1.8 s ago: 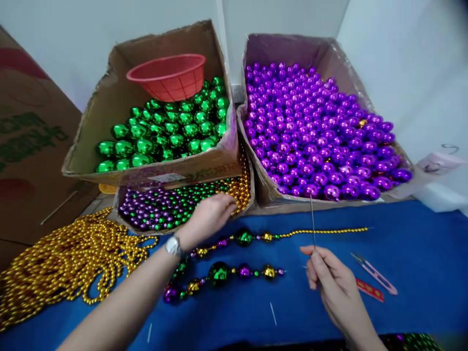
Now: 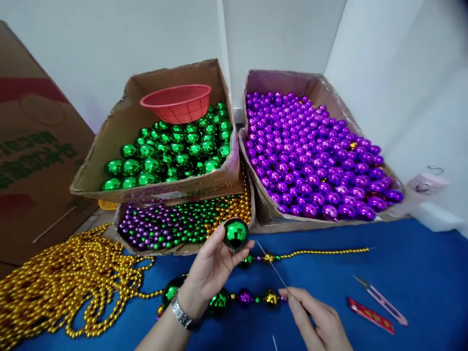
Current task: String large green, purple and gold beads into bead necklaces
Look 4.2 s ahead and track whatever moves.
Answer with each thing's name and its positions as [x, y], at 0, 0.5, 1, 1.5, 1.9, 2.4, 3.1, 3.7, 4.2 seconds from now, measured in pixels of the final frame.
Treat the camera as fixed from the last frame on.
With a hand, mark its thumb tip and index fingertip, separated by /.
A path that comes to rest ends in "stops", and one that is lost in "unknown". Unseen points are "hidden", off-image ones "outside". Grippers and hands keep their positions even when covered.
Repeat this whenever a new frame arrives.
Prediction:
long beading needle: [274, 267] [263, 276] [267, 272] [273, 274] [267, 271] [267, 270] [271, 278] [267, 283] [264, 285]
large green bead: [235, 233] [236, 235] [246, 240] [257, 252] [237, 238] [236, 256] [235, 255] [247, 269] [244, 270]
left hand: [228, 228]/[235, 222] [232, 231]/[234, 222] [244, 240]/[242, 225] [257, 257]/[254, 235] [234, 239]/[232, 223] [234, 264]/[236, 238] [235, 261]/[235, 236] [252, 283]/[248, 250] [250, 286]/[245, 252]
right hand: [289, 302]/[277, 295] [284, 308]/[273, 304] [286, 301]/[275, 297] [289, 299]/[277, 292] [291, 302]/[281, 300] [293, 305]/[282, 293] [300, 306]/[288, 293] [292, 306]/[280, 294] [285, 309]/[274, 298]

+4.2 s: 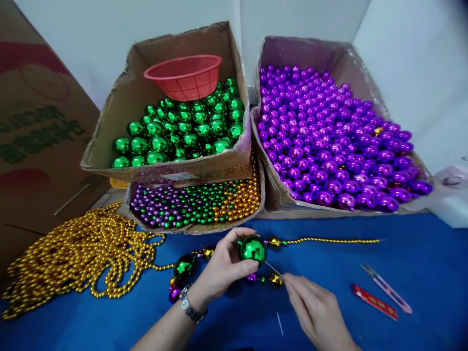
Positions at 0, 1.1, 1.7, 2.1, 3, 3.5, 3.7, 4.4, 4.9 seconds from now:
long beading needle: [271, 266] [262, 244] [274, 239] [272, 247] [268, 251] [271, 251] [271, 251] hidden hidden
large green bead: [253, 252] [273, 260] [285, 259] [284, 265] [279, 266] [282, 266] [282, 266] [295, 266] [307, 272]
left hand: [259, 267]/[254, 235] [242, 234]/[248, 215] [237, 209]/[240, 207] [250, 226]/[254, 222] [249, 223]/[255, 223] [253, 223]/[258, 224] [253, 223]/[258, 223] [301, 252]/[303, 254] [325, 245]/[329, 242]
right hand: [292, 289]/[280, 279] [286, 285]/[283, 297] [298, 283]/[297, 296] [297, 288]/[299, 304] [296, 288]/[292, 298] [300, 290]/[294, 296] [301, 290]/[294, 297] [310, 276]/[304, 275] [321, 264]/[312, 263]

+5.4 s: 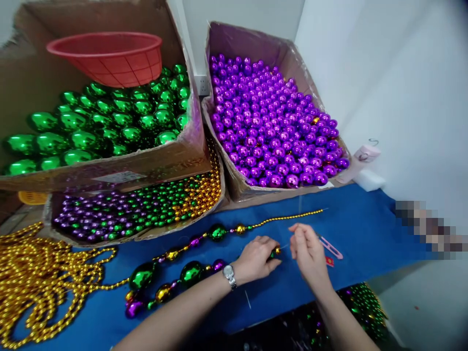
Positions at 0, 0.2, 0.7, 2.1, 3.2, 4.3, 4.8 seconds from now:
long beading needle: [300, 213] [300, 208] [315, 205] [317, 221] [335, 216] [305, 214] [305, 216]
large green bead: [271, 253] [269, 256] [264, 250] [264, 250] [246, 278] [227, 277] [227, 277]
small gold bead: [278, 251] [279, 253] [243, 272] stops
green, purple and gold bead necklace: [192, 275] [192, 277] [191, 278] [175, 269] [163, 288] [154, 294] [137, 308]
left hand: [281, 264]/[282, 249] [281, 270]/[279, 251] [234, 275]/[241, 252] [150, 286]/[173, 265] [246, 298]/[244, 259] [147, 294]/[154, 294] [149, 316]/[150, 289]
right hand: [296, 231]/[288, 232] [306, 228]/[297, 228] [313, 227]/[304, 227] [309, 248]/[302, 244] [321, 239]/[316, 237] [295, 241]/[290, 238] [297, 241]/[294, 238]

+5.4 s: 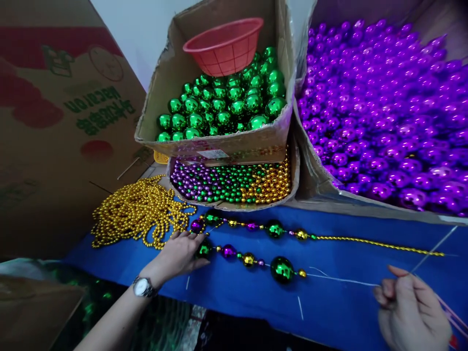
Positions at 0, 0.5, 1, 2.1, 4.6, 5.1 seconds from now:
long beading needle: [433, 251] [428, 249] [429, 256] hidden hidden [350, 246]
left hand: [207, 260]/[207, 239] [191, 256]/[203, 229] [188, 239]/[193, 221] [256, 188]/[258, 187] [277, 122]/[279, 121] [254, 123]/[259, 109]

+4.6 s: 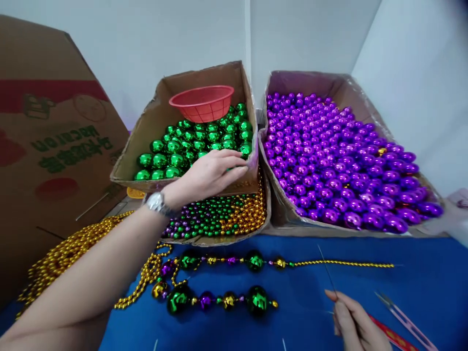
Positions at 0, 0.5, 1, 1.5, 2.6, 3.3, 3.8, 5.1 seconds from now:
long beading needle: hidden [321, 271] [310, 275] [305, 276] [307, 278] [308, 277] [320, 292] [309, 287]
left hand: [244, 171]/[247, 168] [228, 171]/[231, 160] unknown

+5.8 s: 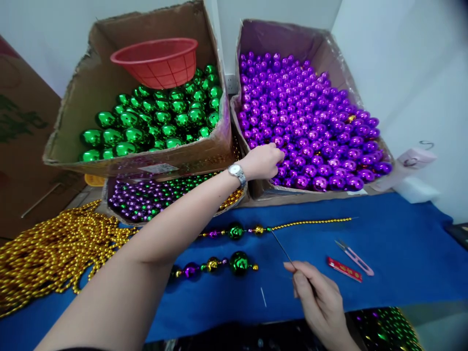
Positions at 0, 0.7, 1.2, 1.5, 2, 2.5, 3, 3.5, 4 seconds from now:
long beading needle: [282, 247] [258, 233] [259, 234] [258, 235] [258, 237] [257, 238] [256, 238] [251, 231] [252, 228]
large purple bead: hidden [235, 202] [240, 207] [237, 208] [243, 217] [241, 218] [240, 220] [262, 244] [263, 243]
left hand: [276, 167]/[280, 163] [229, 197]/[234, 193] [236, 205]/[238, 198] [235, 206]/[236, 198] [243, 219]/[243, 206] [242, 222]/[239, 204] [241, 222]/[237, 206] [235, 222]/[239, 208] [214, 205]/[218, 205]
right hand: [297, 277]/[286, 267] [277, 266]/[268, 257] [277, 263]/[268, 255] stops

